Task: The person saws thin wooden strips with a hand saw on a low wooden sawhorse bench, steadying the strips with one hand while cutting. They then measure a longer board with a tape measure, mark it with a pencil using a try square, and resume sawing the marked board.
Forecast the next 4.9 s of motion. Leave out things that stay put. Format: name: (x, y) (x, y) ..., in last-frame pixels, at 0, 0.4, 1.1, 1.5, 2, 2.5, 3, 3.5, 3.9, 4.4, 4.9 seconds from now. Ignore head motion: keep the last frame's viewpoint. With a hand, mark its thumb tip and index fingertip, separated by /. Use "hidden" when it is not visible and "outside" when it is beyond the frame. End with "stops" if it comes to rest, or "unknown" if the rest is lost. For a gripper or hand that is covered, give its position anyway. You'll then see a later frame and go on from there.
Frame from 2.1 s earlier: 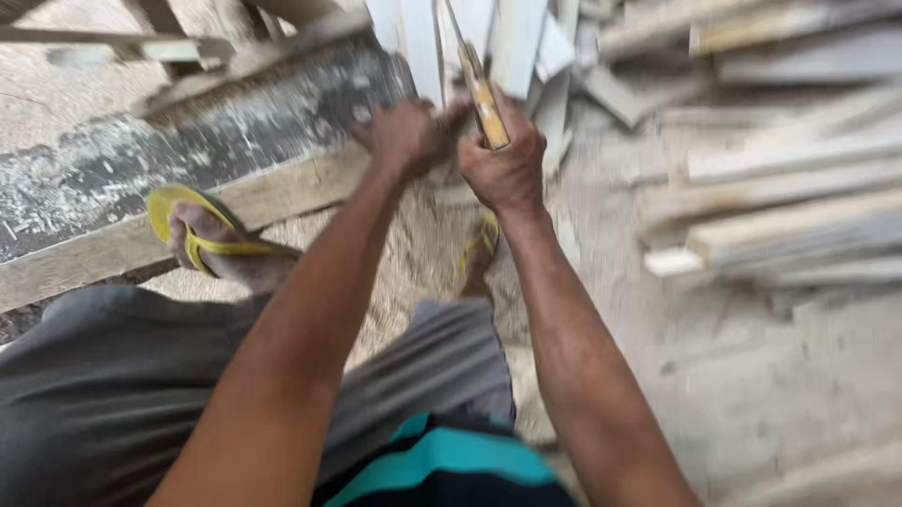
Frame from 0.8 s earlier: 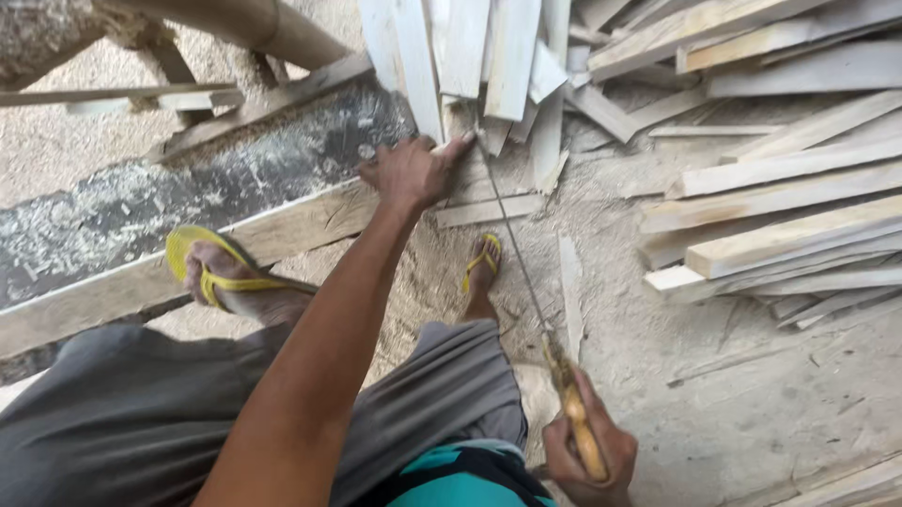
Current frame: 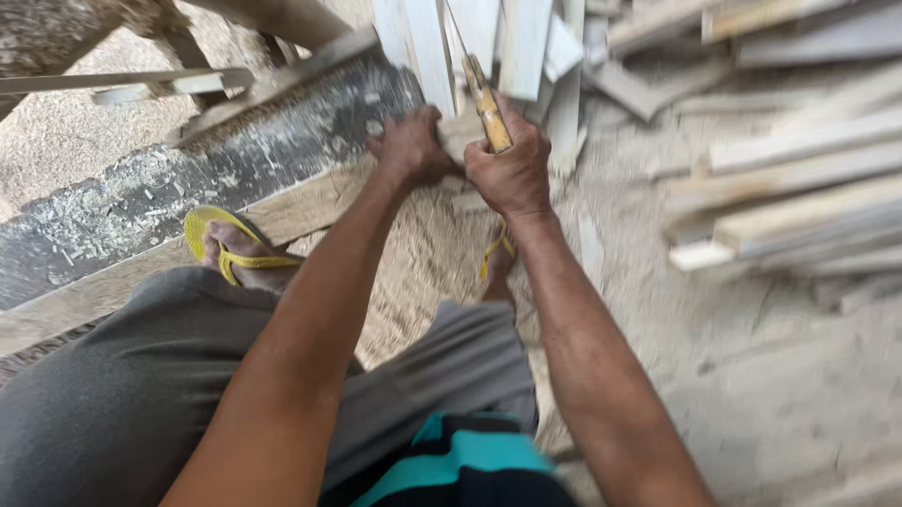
hand saw with wooden handle: (471, 68) (485, 102) (485, 92) (489, 104) (496, 120) (513, 165) (525, 202) (546, 252) (559, 288) (546, 245) (525, 185)
right hand: (490, 162)/(495, 123) (510, 210)/(520, 156) (497, 177)/(506, 140) (506, 198)/(517, 146) (522, 205)/(533, 157) (532, 250)/(546, 195) (539, 296)/(560, 243) (562, 332)/(579, 277) (565, 340)/(585, 293) (573, 351)/(587, 297) (535, 289)/(565, 241)

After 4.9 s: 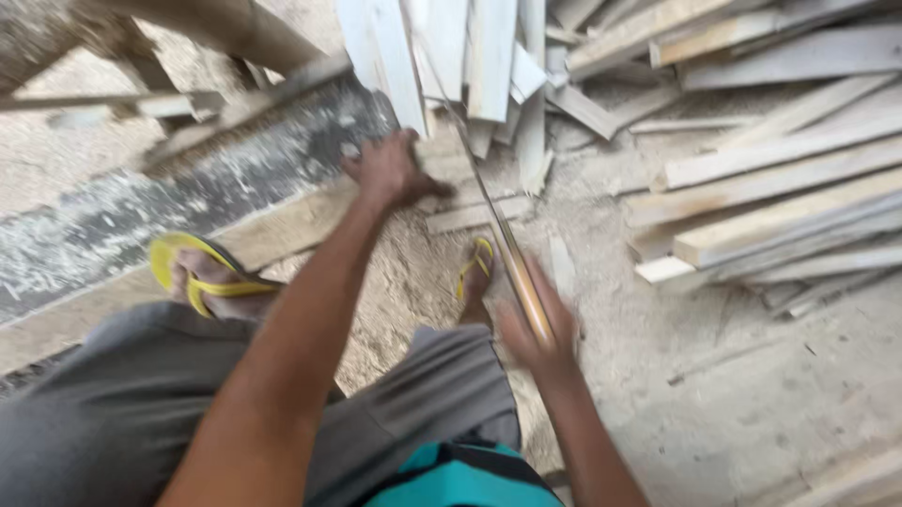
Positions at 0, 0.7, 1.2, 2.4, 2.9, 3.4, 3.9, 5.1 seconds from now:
hand saw with wooden handle: (490, 208) (527, 307) (531, 325) (485, 199) (506, 259) (517, 289) (534, 316) (483, 199)
right hand: (504, 306)/(530, 260) (544, 399)/(555, 340) (556, 418)/(564, 361) (505, 268)/(517, 211) (525, 341)/(540, 289) (537, 361)/(547, 308) (517, 313)/(534, 260) (502, 284)/(518, 225)

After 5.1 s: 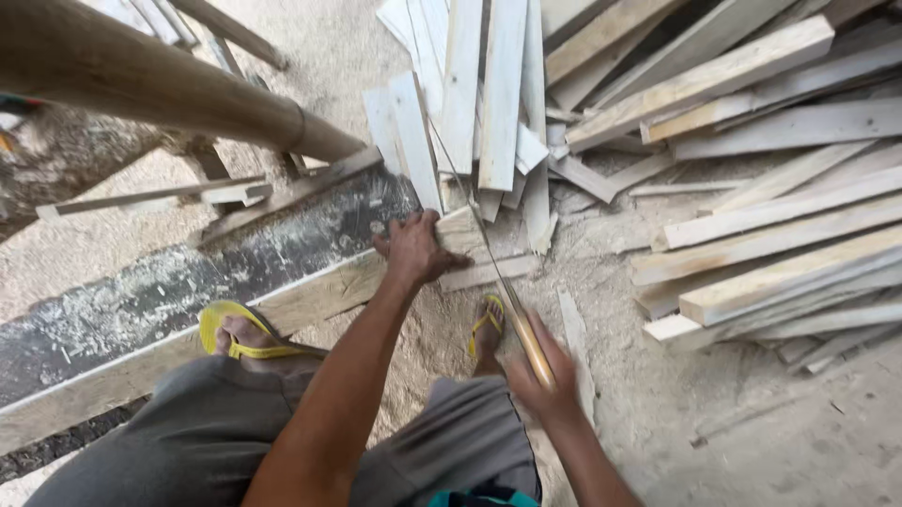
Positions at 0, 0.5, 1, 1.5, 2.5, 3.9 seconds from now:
hand saw with wooden handle: (496, 270) (512, 320) (529, 350) (542, 383) (499, 274) (478, 225)
right hand: (516, 348)/(528, 294) (532, 398)/(546, 338) (537, 419)/(550, 361) (559, 446)/(567, 406) (520, 361)/(532, 314) (501, 304)/(506, 270)

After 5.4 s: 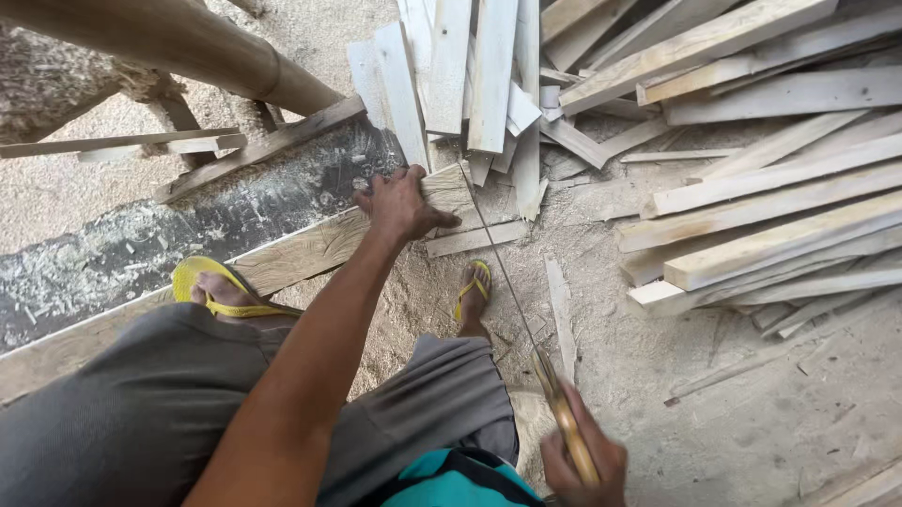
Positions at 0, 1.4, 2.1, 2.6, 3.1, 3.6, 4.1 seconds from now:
hand saw with wooden handle: (531, 341) (456, 153) (516, 309) (488, 233) (465, 180) (448, 146) (450, 150)
right hand: (551, 427)/(560, 374) (470, 222)/(472, 196) (530, 380)/(542, 329) (501, 324)/(518, 278) (471, 247)/(487, 203) (461, 211)/(462, 182) (460, 217)/(459, 190)

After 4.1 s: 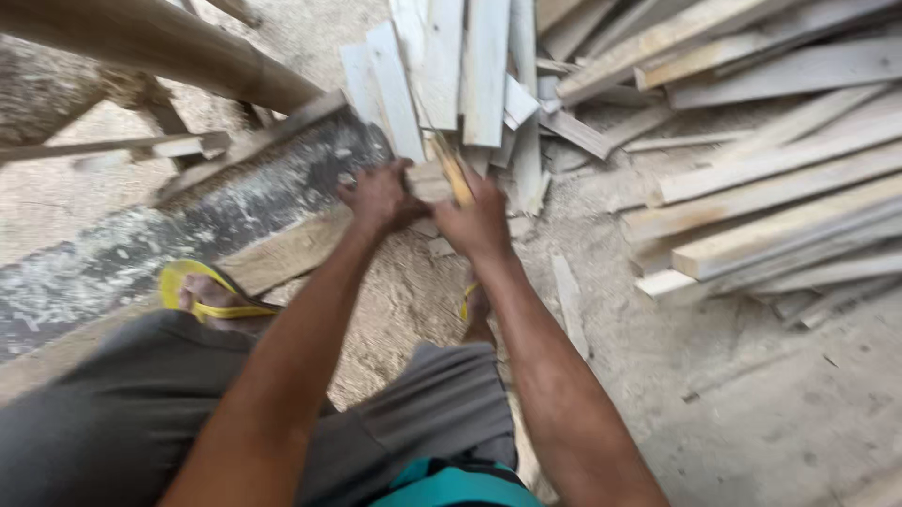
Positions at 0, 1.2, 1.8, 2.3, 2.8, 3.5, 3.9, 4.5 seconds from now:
hand saw with wooden handle: (437, 138) (448, 161) (456, 179) (444, 150) (432, 129) (456, 180) (437, 143) (433, 135)
right hand: (451, 206)/(450, 179) (464, 236)/(475, 193) (477, 269)/(490, 224) (458, 216)/(465, 182) (450, 197)/(454, 164) (479, 271)/(492, 229) (456, 218)/(454, 192) (453, 198)/(454, 179)

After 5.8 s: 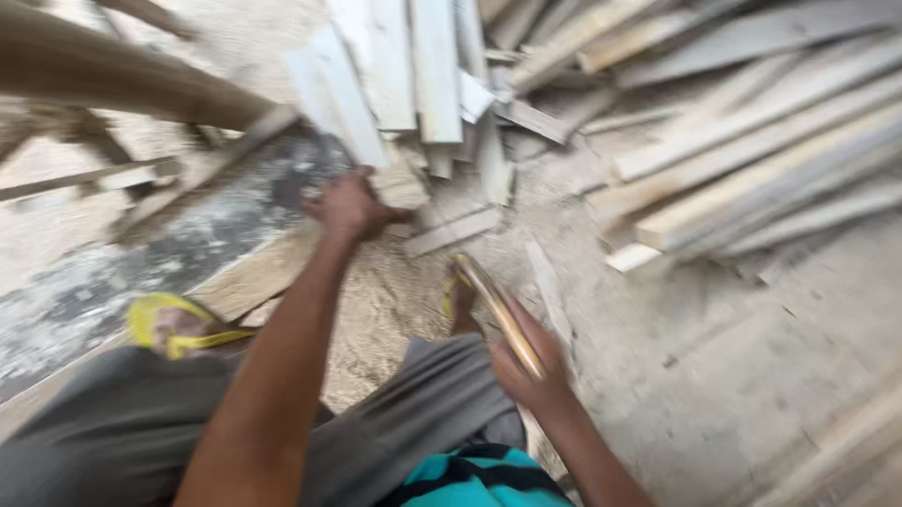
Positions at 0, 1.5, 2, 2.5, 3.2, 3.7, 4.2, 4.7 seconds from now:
hand saw with wooden handle: (457, 253) (408, 162) (404, 156) (427, 194) (409, 164) (406, 159) (411, 167) (444, 222)
right hand: (502, 349)/(506, 298) (426, 224)/(425, 184) (434, 228)/(431, 192) (453, 259)/(457, 217) (430, 230)/(431, 194) (436, 230)/(433, 193) (450, 250)/(453, 204) (472, 285)/(475, 245)

